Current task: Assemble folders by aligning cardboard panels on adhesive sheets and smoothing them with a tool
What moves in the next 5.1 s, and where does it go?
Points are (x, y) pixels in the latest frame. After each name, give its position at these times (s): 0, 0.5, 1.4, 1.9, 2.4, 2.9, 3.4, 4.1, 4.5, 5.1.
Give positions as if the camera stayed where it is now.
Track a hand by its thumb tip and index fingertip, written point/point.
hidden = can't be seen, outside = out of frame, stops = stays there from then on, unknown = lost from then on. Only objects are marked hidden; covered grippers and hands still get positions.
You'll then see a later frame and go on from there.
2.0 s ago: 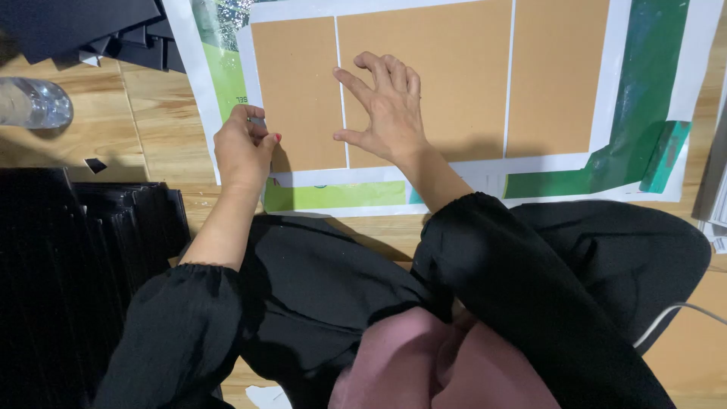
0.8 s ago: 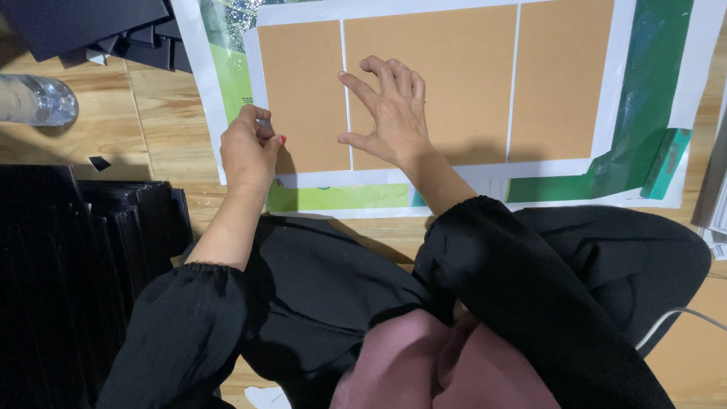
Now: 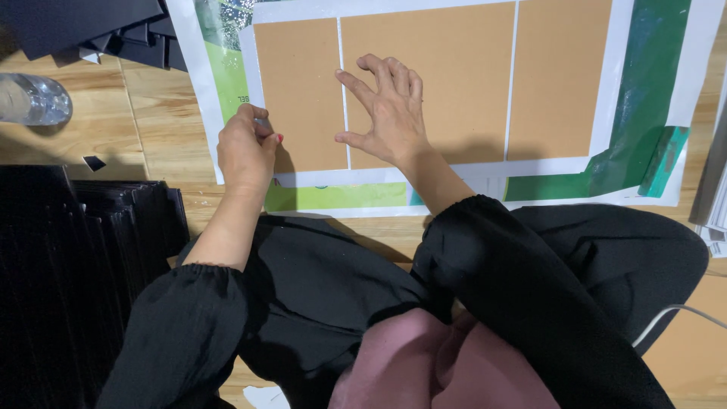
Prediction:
left hand: (273, 139)/(266, 120) (272, 137)/(266, 120) (465, 149)/(467, 106) (524, 161)/(524, 98) (523, 156)/(529, 88) (515, 159)/(521, 84) (513, 75)/(499, 13) (480, 82)/(457, 10) (246, 116)/(221, 121) (252, 142)/(228, 161)
right hand: (338, 141)/(338, 76) (337, 140)/(339, 76) (585, 108)/(599, 76) (574, 115)/(577, 117) (547, 119)/(567, 89) (586, 94)/(602, 58) (523, 66)/(555, 11) (585, 60)/(631, 15) (619, 125)/(618, 123) (610, 142)/(609, 134)

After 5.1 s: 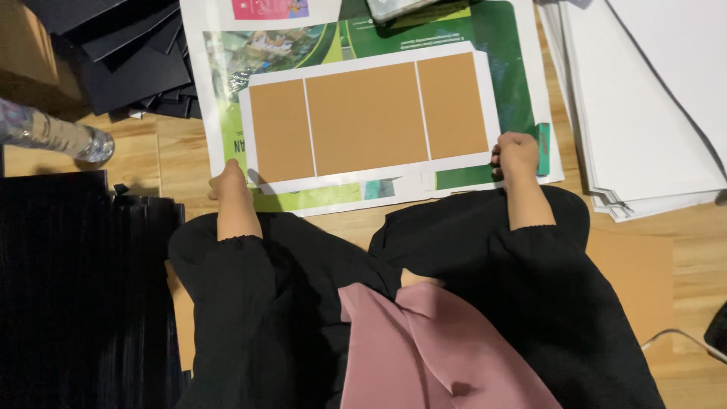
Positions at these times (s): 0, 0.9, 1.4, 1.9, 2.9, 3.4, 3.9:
left hand: (238, 159)/(220, 180) (247, 169)/(223, 179) (260, 168)/(250, 176) (269, 156)/(263, 156) (383, 180)/(421, 185) (286, 189)/(311, 181) (237, 159)/(236, 166)
right hand: (501, 142)/(500, 139) (502, 121)/(501, 128) (485, 112)/(499, 128) (498, 124)/(498, 127) (505, 108)/(507, 110) (502, 118)/(511, 124) (488, 107)/(489, 103)

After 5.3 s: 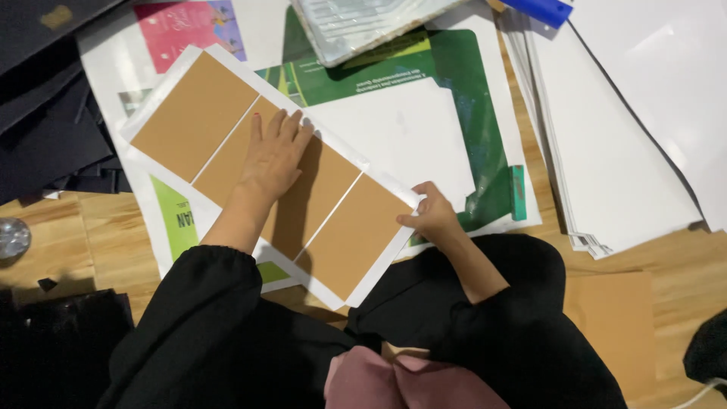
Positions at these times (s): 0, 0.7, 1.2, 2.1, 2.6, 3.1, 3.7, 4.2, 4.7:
green rectangular smoothing tool: (518, 192) (518, 192) (518, 192) (447, 174) (404, 164) (401, 220) (359, 173) (364, 190) (319, 137)
left hand: (296, 174)/(308, 125) (323, 188)/(348, 137) (322, 188)/(337, 151) (354, 228)/(352, 172) (342, 231)/(347, 175) (339, 231)/(346, 174) (344, 232)/(338, 157) (301, 210)/(300, 129) (298, 209)/(292, 131)
right hand: (396, 222)/(412, 197) (396, 216)/(386, 174) (398, 210)/(371, 178) (503, 178)/(510, 167) (415, 174)/(404, 157) (414, 225)/(405, 218) (369, 184)/(363, 169) (375, 199)/(371, 188) (331, 147)/(324, 135)

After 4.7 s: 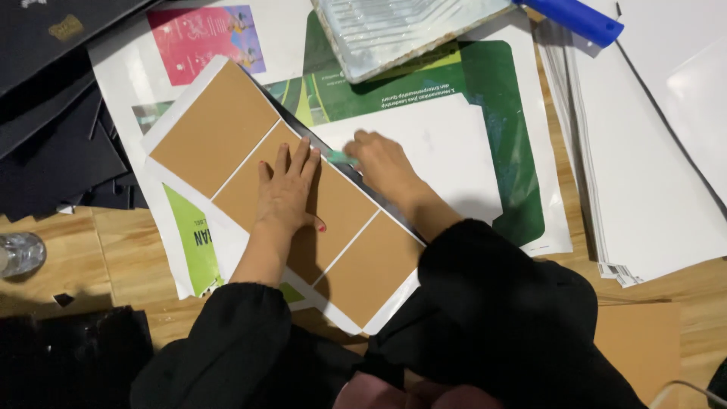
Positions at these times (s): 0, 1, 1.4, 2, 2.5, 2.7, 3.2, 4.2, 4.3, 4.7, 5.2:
green rectangular smoothing tool: (344, 158) (433, 256) (341, 144) (341, 153) (303, 119) (317, 153) (253, 76) (236, 69) (243, 89) (263, 92) (270, 102)
left hand: (321, 233)/(316, 152) (323, 233)/(318, 151) (323, 234)/(315, 152) (290, 205)/(282, 114) (292, 205)/(275, 113) (290, 204)/(275, 113) (287, 204)/(274, 118) (289, 204)/(273, 117) (290, 205)/(274, 116) (294, 202)/(267, 123) (295, 203)/(258, 115)
right hand: (356, 168)/(350, 156) (443, 262)/(439, 257) (348, 157)/(346, 143) (350, 168)/(347, 156) (317, 132)/(310, 121) (332, 163)/(324, 151) (262, 92)/(260, 75) (253, 81)/(245, 71) (255, 94)/(248, 80) (276, 103)/(269, 90) (292, 108)/(282, 104)

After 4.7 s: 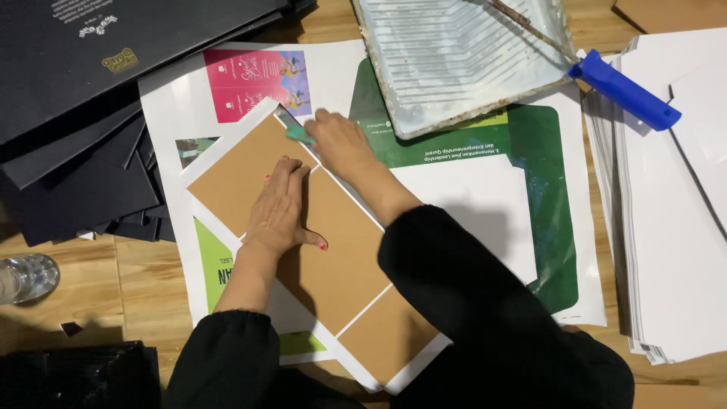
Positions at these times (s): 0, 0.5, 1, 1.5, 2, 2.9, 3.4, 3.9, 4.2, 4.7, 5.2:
folder cover with three brown cardboard panels: (327, 248) (325, 249) (325, 249) (326, 254) (338, 266) (501, 407) (382, 269) (353, 241) (350, 233) stops
green rectangular smoothing tool: (303, 135) (309, 146) (365, 197) (436, 255) (504, 271) (528, 268) (540, 266) stops
left hand: (326, 251)/(306, 168) (327, 252)/(299, 161) (310, 237)/(323, 161) (320, 217)/(340, 175) (385, 315)/(429, 266) outside/(443, 408) (226, 169)/(170, 217) (371, 263)/(418, 210) (365, 251)/(411, 199) (363, 246)/(389, 198) (339, 231)/(358, 159)
right hand: (317, 148)/(311, 135) (333, 155)/(323, 150) (383, 210)/(375, 199) (449, 273)/(447, 260) (518, 301)/(524, 278) (552, 315)/(552, 282) (479, 345)/(472, 307) (441, 287)/(449, 259) (449, 289)/(459, 262) (450, 293)/(443, 260) (454, 293)/(442, 254)

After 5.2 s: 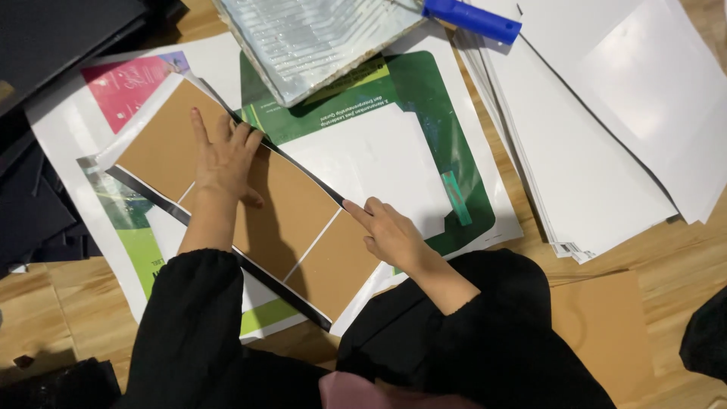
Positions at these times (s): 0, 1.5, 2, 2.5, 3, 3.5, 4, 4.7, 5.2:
folder cover with three brown cardboard panels: (259, 202) (250, 217) (253, 212) (257, 211) (263, 240) (261, 232) stops
green rectangular smoothing tool: (457, 198) (384, 251) (348, 214) (363, 231) (349, 227) (330, 189) (332, 234) (303, 174) (341, 239)
left hand: (258, 208)/(257, 135) (297, 247)/(323, 203) (302, 268)/(312, 187) (301, 261)/(317, 195) (312, 277)/(315, 208) (274, 257)/(278, 174) (264, 255)/(272, 175) (275, 257)/(266, 176) (272, 260)/(264, 174)
right hand: (371, 239)/(352, 205) (396, 261)/(390, 254) (363, 224)/(356, 218) (368, 238)/(369, 232) (356, 242)/(350, 226) (324, 199)/(326, 184) (332, 241)/(331, 228) (303, 187)/(301, 172) (344, 249)/(339, 235)

